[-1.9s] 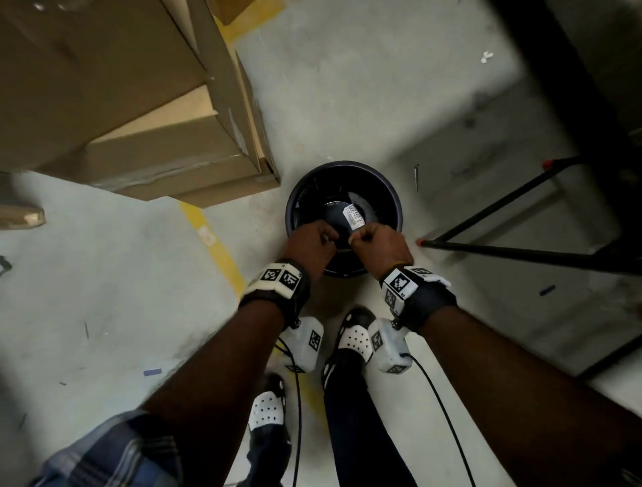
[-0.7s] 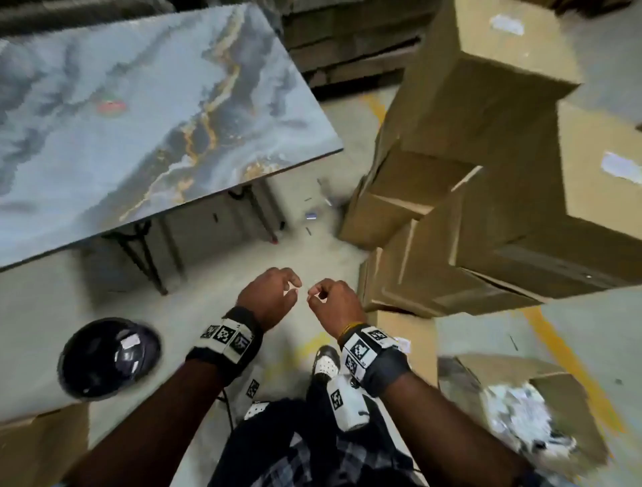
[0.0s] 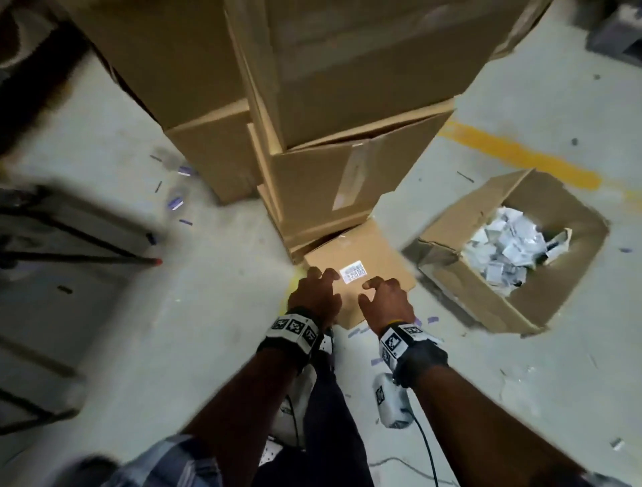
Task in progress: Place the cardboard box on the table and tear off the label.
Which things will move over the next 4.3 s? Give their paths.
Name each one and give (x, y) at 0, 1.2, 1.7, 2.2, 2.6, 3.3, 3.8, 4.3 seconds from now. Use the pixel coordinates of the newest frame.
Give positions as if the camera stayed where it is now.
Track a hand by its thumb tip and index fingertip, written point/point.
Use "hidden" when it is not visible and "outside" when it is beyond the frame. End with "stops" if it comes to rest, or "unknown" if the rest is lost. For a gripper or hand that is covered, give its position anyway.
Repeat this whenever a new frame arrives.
small brown cardboard box: (359, 271) (352, 290) (230, 385) hidden hidden hidden hidden hidden
white barcode label: (353, 272) (353, 272) (212, 373) hidden hidden hidden hidden hidden
left hand: (337, 295)/(337, 277) (344, 302)/(333, 278) (196, 406)/(164, 349) unknown
right hand: (362, 295)/(364, 287) (366, 283)/(379, 261) (257, 389)/(282, 327) unknown

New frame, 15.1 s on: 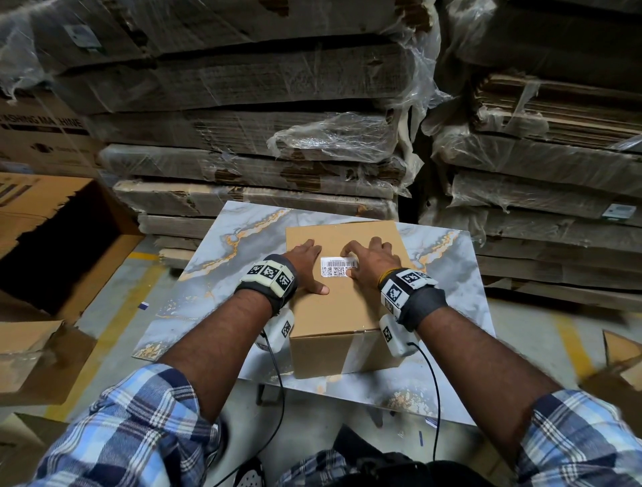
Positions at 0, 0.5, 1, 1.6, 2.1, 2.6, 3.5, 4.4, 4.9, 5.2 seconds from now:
left hand: (326, 290)/(317, 243) (325, 290)/(317, 243) (325, 290)/(317, 243) (325, 291)/(317, 243) (325, 291)/(317, 243) (325, 291)/(317, 244) (325, 292)/(317, 245) (326, 292)/(321, 251) (331, 276)/(323, 255) (323, 257)/(324, 255)

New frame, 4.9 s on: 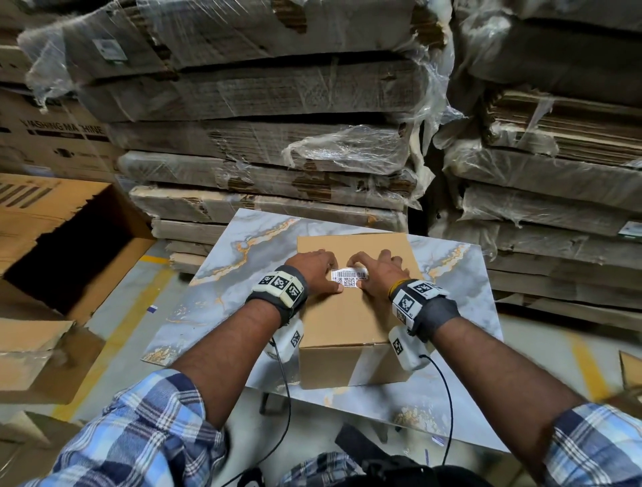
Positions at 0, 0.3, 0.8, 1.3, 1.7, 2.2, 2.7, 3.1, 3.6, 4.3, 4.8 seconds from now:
left hand: (341, 287)/(333, 266) (333, 268)/(334, 266) (333, 258)/(333, 260) (334, 263)/(335, 263) (334, 262)/(333, 260) (333, 264)/(334, 262) (334, 268)/(334, 260) (331, 269)/(332, 261) stops
right hand: (355, 281)/(352, 263) (356, 280)/(350, 265) (355, 281)/(352, 266) (355, 283)/(352, 264) (355, 279)/(352, 266) (353, 282)/(352, 265) (358, 282)/(353, 268) (360, 281)/(359, 265) (362, 271)/(361, 267) (363, 271)/(364, 264) (368, 266)/(368, 262)

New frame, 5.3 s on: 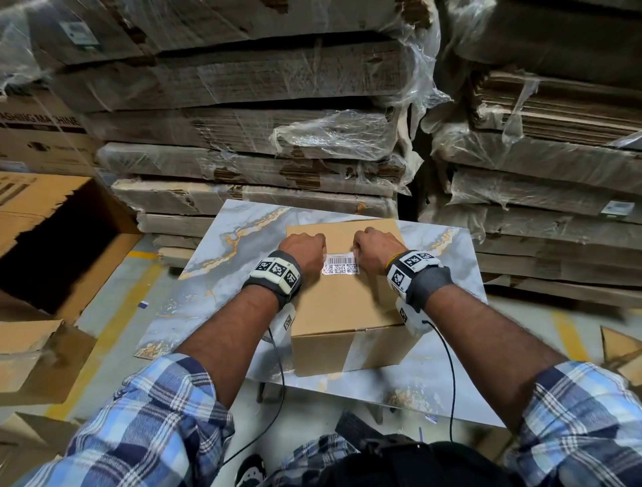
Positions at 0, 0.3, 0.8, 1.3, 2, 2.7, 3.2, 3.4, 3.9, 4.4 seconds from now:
white barcode label: (340, 264) (340, 263) (340, 263) (340, 262) (336, 243) (333, 231) stops
left hand: (318, 253)/(319, 249) (322, 248)/(319, 247) (324, 250)/(319, 248) (325, 252)/(319, 250) (322, 241)/(317, 238) (321, 270)/(318, 242) (324, 275)/(315, 240) (322, 274)/(313, 241) (321, 271)/(310, 241) (320, 267)/(312, 240)
right hand: (355, 249)/(357, 246) (355, 251)/(358, 248) (355, 253)/(357, 247) (355, 254)/(357, 248) (361, 238)/(351, 226) (323, 296)/(332, 261) (334, 285)/(339, 254) (325, 301)/(334, 261) (328, 302)/(329, 271) (329, 283)/(332, 253)

